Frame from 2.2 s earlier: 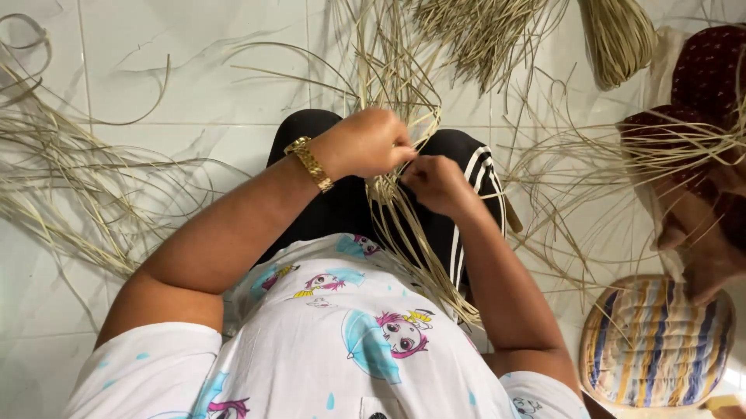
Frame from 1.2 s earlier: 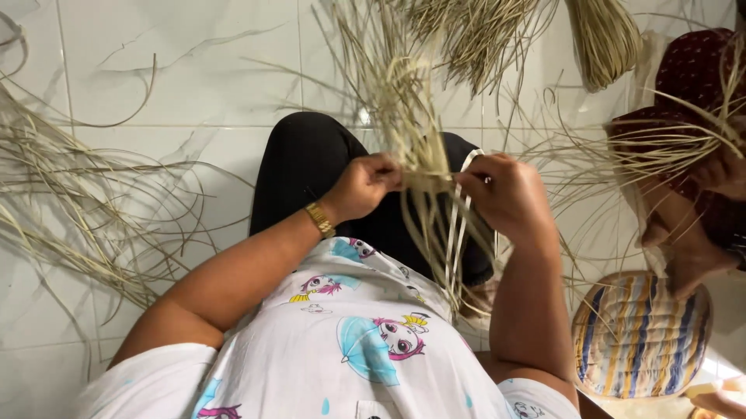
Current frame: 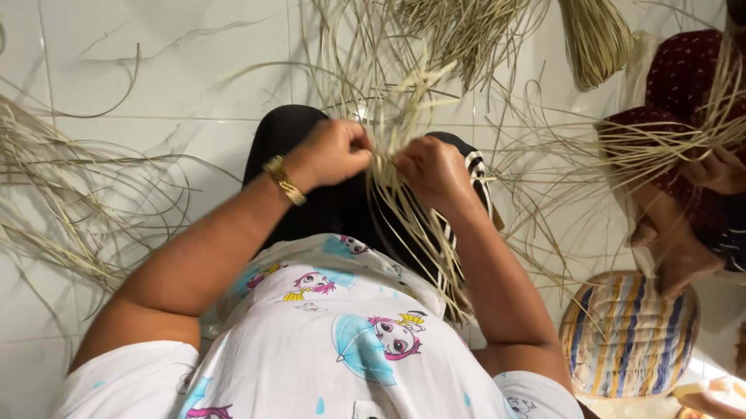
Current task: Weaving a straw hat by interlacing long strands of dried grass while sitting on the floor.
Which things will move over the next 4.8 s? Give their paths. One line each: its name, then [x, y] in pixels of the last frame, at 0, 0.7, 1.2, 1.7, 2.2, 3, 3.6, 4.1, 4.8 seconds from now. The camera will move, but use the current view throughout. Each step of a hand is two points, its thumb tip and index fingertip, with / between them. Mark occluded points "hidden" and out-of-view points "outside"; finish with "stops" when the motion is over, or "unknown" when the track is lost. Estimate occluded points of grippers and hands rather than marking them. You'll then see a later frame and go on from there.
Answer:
partly woven straw hat base: [386, 165] [310, 151] [301, 170] [299, 169] [304, 170] [314, 164] [315, 160] [314, 156] [307, 160]
left hand: [371, 156]/[373, 154] [289, 142]/[291, 140] [292, 168]/[290, 173] [291, 168]/[290, 175] [291, 174]/[294, 181] [294, 159]/[297, 161] [294, 156]/[299, 156] [293, 152]/[299, 154] [301, 155]/[300, 161]
right hand: [397, 160]/[403, 159] [332, 141]/[332, 143] [305, 159]/[300, 154] [292, 156]/[297, 160] [299, 200]/[290, 185] [303, 180]/[302, 176] [307, 181]/[308, 178] [308, 174]/[320, 175] [306, 169]/[304, 175]

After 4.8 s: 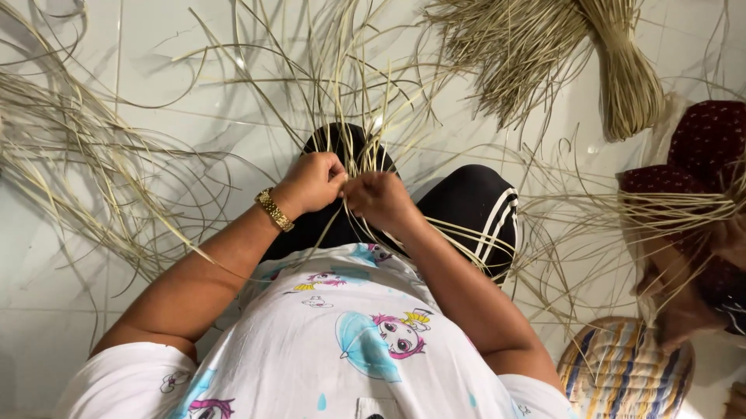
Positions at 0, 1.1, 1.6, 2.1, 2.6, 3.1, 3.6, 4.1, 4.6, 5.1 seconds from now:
partly woven straw hat base: [352, 182] [354, 185] [355, 188] [359, 196] [355, 192] [355, 193] [360, 192] [357, 197] [354, 200] [361, 191]
left hand: [346, 176]/[344, 181] [351, 185]/[349, 185] [346, 183]/[348, 187] [348, 186]/[346, 188] [353, 184]/[345, 192] [351, 187]/[345, 197] [348, 187]/[348, 193] [360, 188]/[350, 198] [350, 191]/[351, 194] [351, 180]/[350, 181]
right hand: [351, 190]/[348, 195] [356, 172]/[353, 172] [351, 208]/[350, 206] [353, 200]/[350, 207] [356, 181]/[356, 181] [351, 199]/[363, 199] [354, 198]/[365, 219] [363, 184]/[367, 187] [358, 216]/[355, 213] [350, 196]/[355, 205]

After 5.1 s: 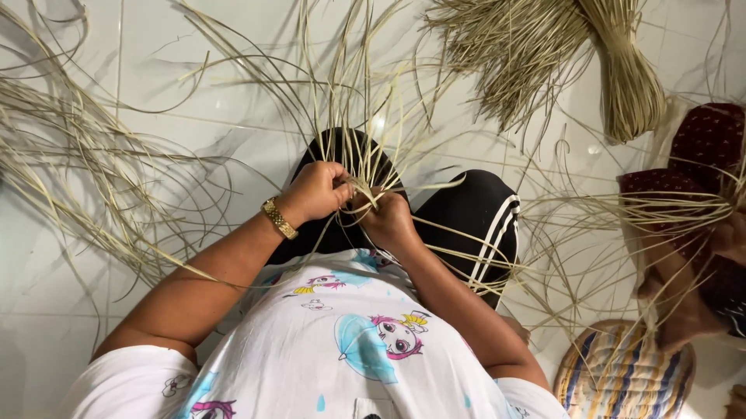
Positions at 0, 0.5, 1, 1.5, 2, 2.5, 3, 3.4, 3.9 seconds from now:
left hand: [351, 183]/[350, 184] [358, 189]/[346, 196] [358, 178]/[341, 204] [346, 194]/[348, 179] [353, 187]/[351, 180] [355, 195]/[342, 194] [363, 181]/[341, 191] [363, 182]/[343, 170] [356, 196]/[353, 190]
right hand: [351, 199]/[356, 208] [362, 183]/[367, 179] [360, 187]/[368, 183] [360, 215]/[366, 215] [358, 194]/[380, 217] [370, 173]/[369, 169] [361, 200]/[387, 203] [368, 207]/[384, 208] [359, 230]/[369, 202]

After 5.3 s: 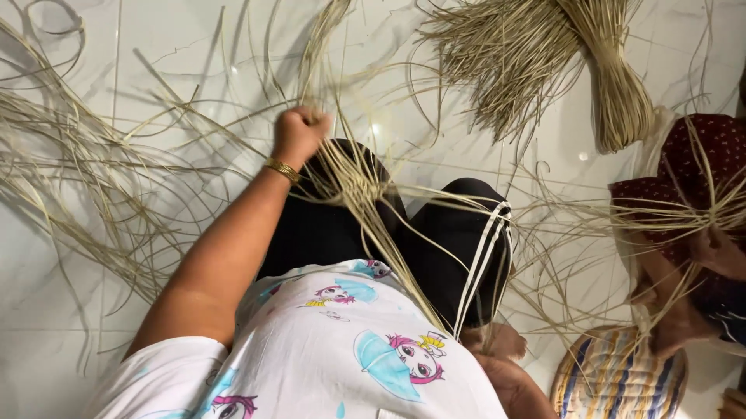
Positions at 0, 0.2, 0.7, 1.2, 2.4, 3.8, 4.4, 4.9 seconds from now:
partly woven straw hat base: [361, 190] [358, 194] [362, 193] [377, 174] [400, 213] [402, 218] [404, 217] [417, 225]
single dried grass strand: hidden hidden hidden hidden hidden [553, 273] [517, 257] [541, 243]
left hand: [329, 122]/[322, 131] [297, 101]/[295, 120] [346, 197]/[345, 191] [358, 183]/[354, 179] [391, 11]/[401, 12] [398, 209]/[393, 208] [387, 190]/[390, 183] [400, 179]/[408, 175]
right hand: [501, 346]/[489, 349] [541, 339]/[546, 337] [433, 157]/[441, 172] [360, 205]/[365, 200] [390, 235]/[388, 244] [558, 301]/[559, 305] [507, 266]/[505, 265] [542, 250]/[543, 244]

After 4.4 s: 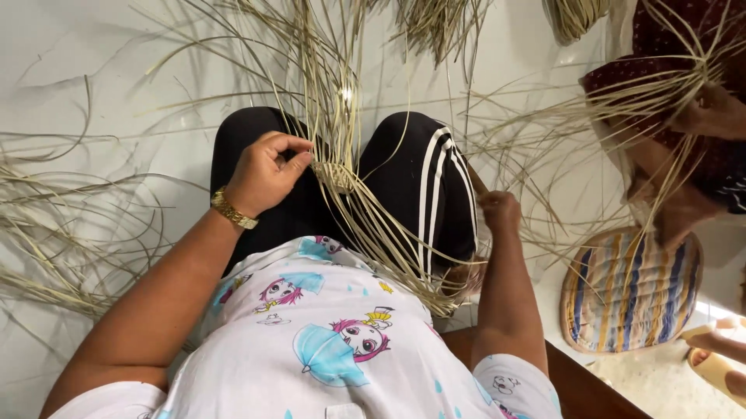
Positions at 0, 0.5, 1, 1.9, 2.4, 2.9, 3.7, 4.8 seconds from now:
single dried grass strand: [494, 186] [506, 164] [418, 139] [379, 21] [451, 8] [384, 42] [283, 93] [255, 107]
left hand: [307, 152]/[309, 143] [303, 135]/[310, 128] [407, 141]/[367, 174] [359, 30]/[370, 32] outside/[250, 1] [67, 35]/[54, 59] [197, 37]/[219, 38] [26, 48]/[32, 43]
right hand: [485, 198]/[483, 198] [508, 171]/[507, 165] [437, 139]/[429, 139] [418, 7]/[410, 3] [606, 15]/outside outside [354, 135]/[360, 143] [473, 165]/[469, 177]

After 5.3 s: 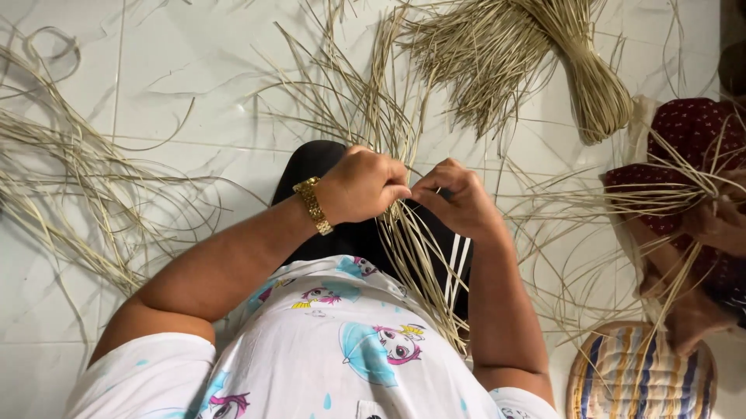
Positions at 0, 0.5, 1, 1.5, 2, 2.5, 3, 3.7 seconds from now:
partly woven straw hat base: [393, 211] [393, 211] [393, 211] [388, 206] [378, 209] [372, 178] [352, 165] [331, 162]
single dried grass strand: [411, 191] [457, 174] [397, 183] [399, 201] [401, 211] [405, 174] [384, 177] [381, 160]
left hand: [414, 192]/[402, 190] [340, 161]/[333, 167] [386, 185]/[382, 187] [377, 186]/[375, 192] [364, 195]/[364, 201] [357, 178]/[356, 177] [340, 167]/[337, 169] [317, 169]/[314, 171]
right hand: [414, 196]/[416, 196] [569, 196]/[576, 194] [409, 186]/[405, 183] [409, 200]/[408, 200] [426, 193]/[435, 199] [425, 189]/[400, 205] [348, 228]/[407, 182] [329, 259]/[369, 191]

